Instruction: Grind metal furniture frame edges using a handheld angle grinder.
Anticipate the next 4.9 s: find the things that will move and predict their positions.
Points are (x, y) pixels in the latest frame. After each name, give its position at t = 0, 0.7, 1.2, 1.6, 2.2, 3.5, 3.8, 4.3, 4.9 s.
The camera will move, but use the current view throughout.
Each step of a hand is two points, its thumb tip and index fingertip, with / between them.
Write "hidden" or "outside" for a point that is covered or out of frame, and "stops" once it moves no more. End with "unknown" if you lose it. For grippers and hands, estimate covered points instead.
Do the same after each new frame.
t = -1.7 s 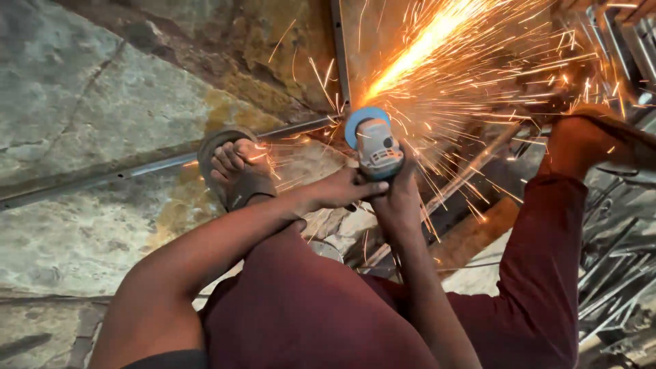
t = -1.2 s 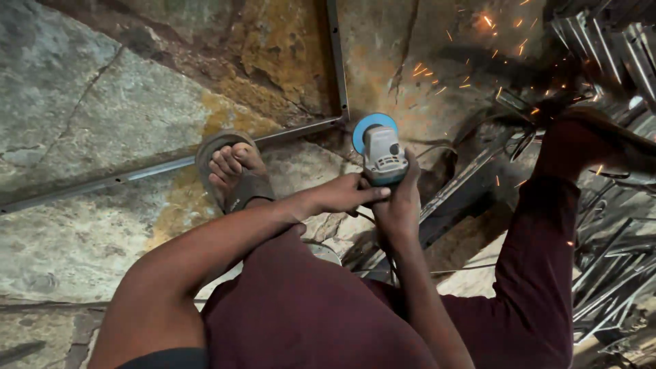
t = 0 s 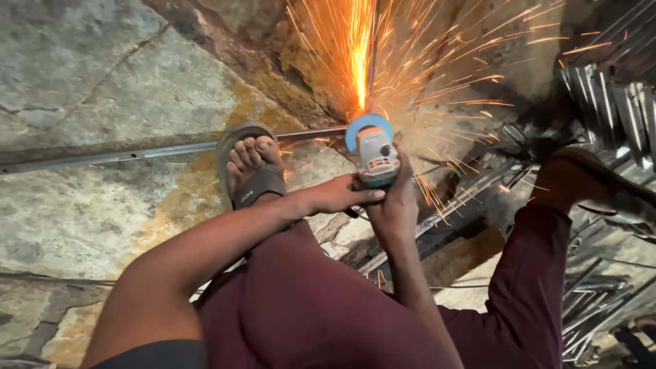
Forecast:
angle grinder with blue disc: (376, 158) (382, 154) (382, 154) (385, 146) (393, 155) (398, 96) (397, 98) (400, 94) (401, 102)
left hand: (380, 194)/(381, 192) (384, 196)/(371, 203) (385, 193)/(380, 192) (386, 186)/(381, 181) (387, 194)/(380, 193) (403, 129)/(398, 143) (407, 131)/(400, 141) (407, 128)/(403, 136) (405, 141)/(400, 143)
right hand: (360, 186)/(403, 151) (369, 178)/(411, 149) (365, 179)/(410, 149) (369, 172)/(412, 140) (374, 178)/(423, 149) (390, 123)/(429, 78) (383, 117)/(428, 76) (385, 119)/(432, 76) (385, 130)/(431, 91)

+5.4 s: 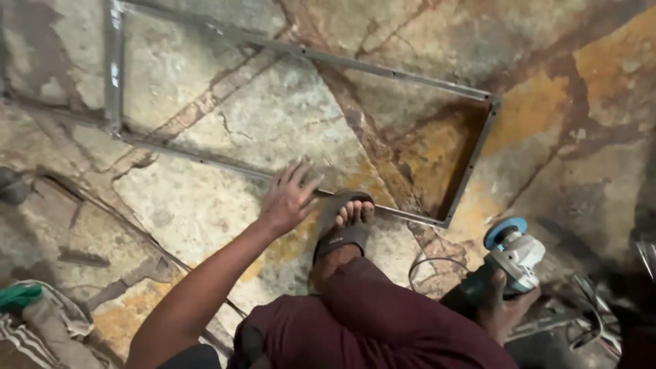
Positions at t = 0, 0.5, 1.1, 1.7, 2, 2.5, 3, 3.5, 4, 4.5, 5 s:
angle grinder with blue disc: (504, 266) (500, 277) (534, 304) (528, 305) (524, 305) (523, 300) (471, 265) (472, 253) stops
rectangular metal frame: (297, 118) (328, 71) (399, 40) (417, 13) (411, 12) (375, 76) (382, 159) stops
left hand: (316, 198)/(320, 172) (357, 157)/(363, 142) (413, 133)/(407, 132) (384, 60)/(363, 26) (386, 83)/(361, 43) (347, 101)/(332, 67) (469, 282)/(442, 280) (477, 277)/(473, 273) stops
right hand: (497, 272)/(523, 271) (495, 284)/(524, 283) (532, 305)/(552, 307) (526, 307)/(555, 311) (520, 304)/(552, 308) (513, 298)/(554, 301) (455, 268)/(502, 262) (459, 267)/(503, 254) (465, 261)/(514, 259) (459, 257)/(507, 254) (460, 259)/(507, 253)

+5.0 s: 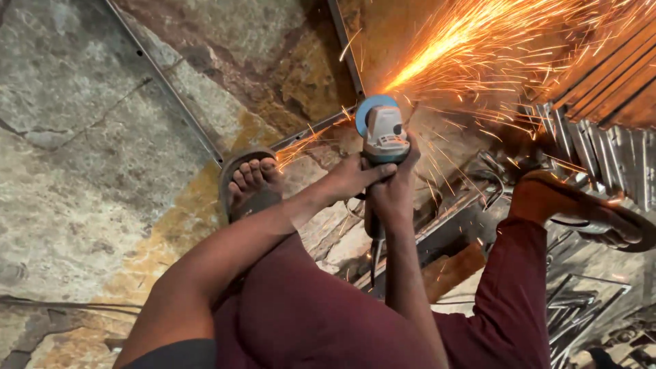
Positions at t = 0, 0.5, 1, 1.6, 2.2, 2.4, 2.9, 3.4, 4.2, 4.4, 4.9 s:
angle grinder with blue disc: (384, 144) (383, 145) (380, 144) (378, 142) (383, 140) (383, 142) (381, 139) (383, 141) (384, 139) (384, 138) (379, 126)
left hand: (392, 169)/(391, 164) (391, 169)/(391, 164) (389, 170)/(388, 170) (388, 168)/(387, 164) (389, 167)/(391, 165) (390, 167)/(391, 165) (387, 165)/(389, 163) (393, 168)/(391, 162) (391, 166)/(389, 164) (391, 165)/(393, 156) (389, 153)/(387, 146)
right hand: (367, 160)/(411, 133) (366, 162)/(409, 133) (369, 167)/(404, 134) (379, 171)/(403, 131) (377, 170)/(407, 131) (376, 169)/(407, 130) (376, 168)/(407, 129) (369, 160)/(409, 129) (364, 155)/(409, 128) (366, 154)/(410, 128) (369, 148)/(411, 116)

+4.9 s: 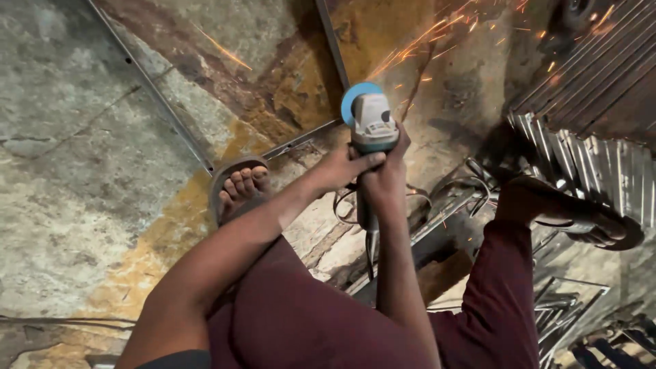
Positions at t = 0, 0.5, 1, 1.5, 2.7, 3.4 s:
angle grinder with blue disc: (372, 132) (367, 131) (368, 148) (373, 147) (375, 144) (381, 152)
left hand: (381, 158)/(379, 152) (378, 158)/(375, 162) (376, 175)/(378, 169) (378, 174)/(382, 167) (382, 171)/(380, 165) (386, 177)/(387, 167)
right hand: (362, 153)/(402, 123) (353, 150)/(395, 122) (357, 167)/(396, 137) (360, 168)/(395, 134) (354, 160)/(400, 135) (361, 160)/(408, 141)

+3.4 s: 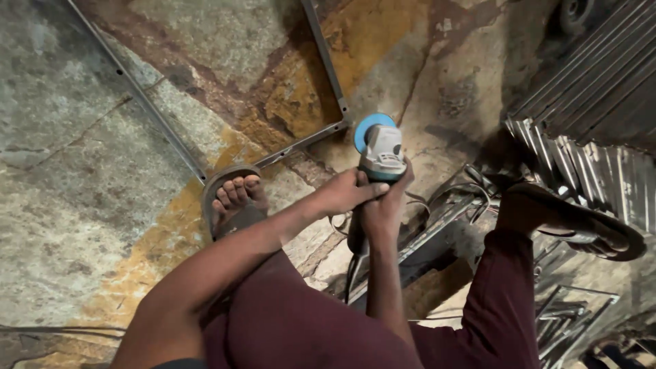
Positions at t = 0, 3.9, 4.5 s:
angle grinder with blue disc: (380, 163) hidden (458, 181)
rectangular metal frame: (215, 82) outside outside
left hand: (385, 188)/(386, 177) outside outside

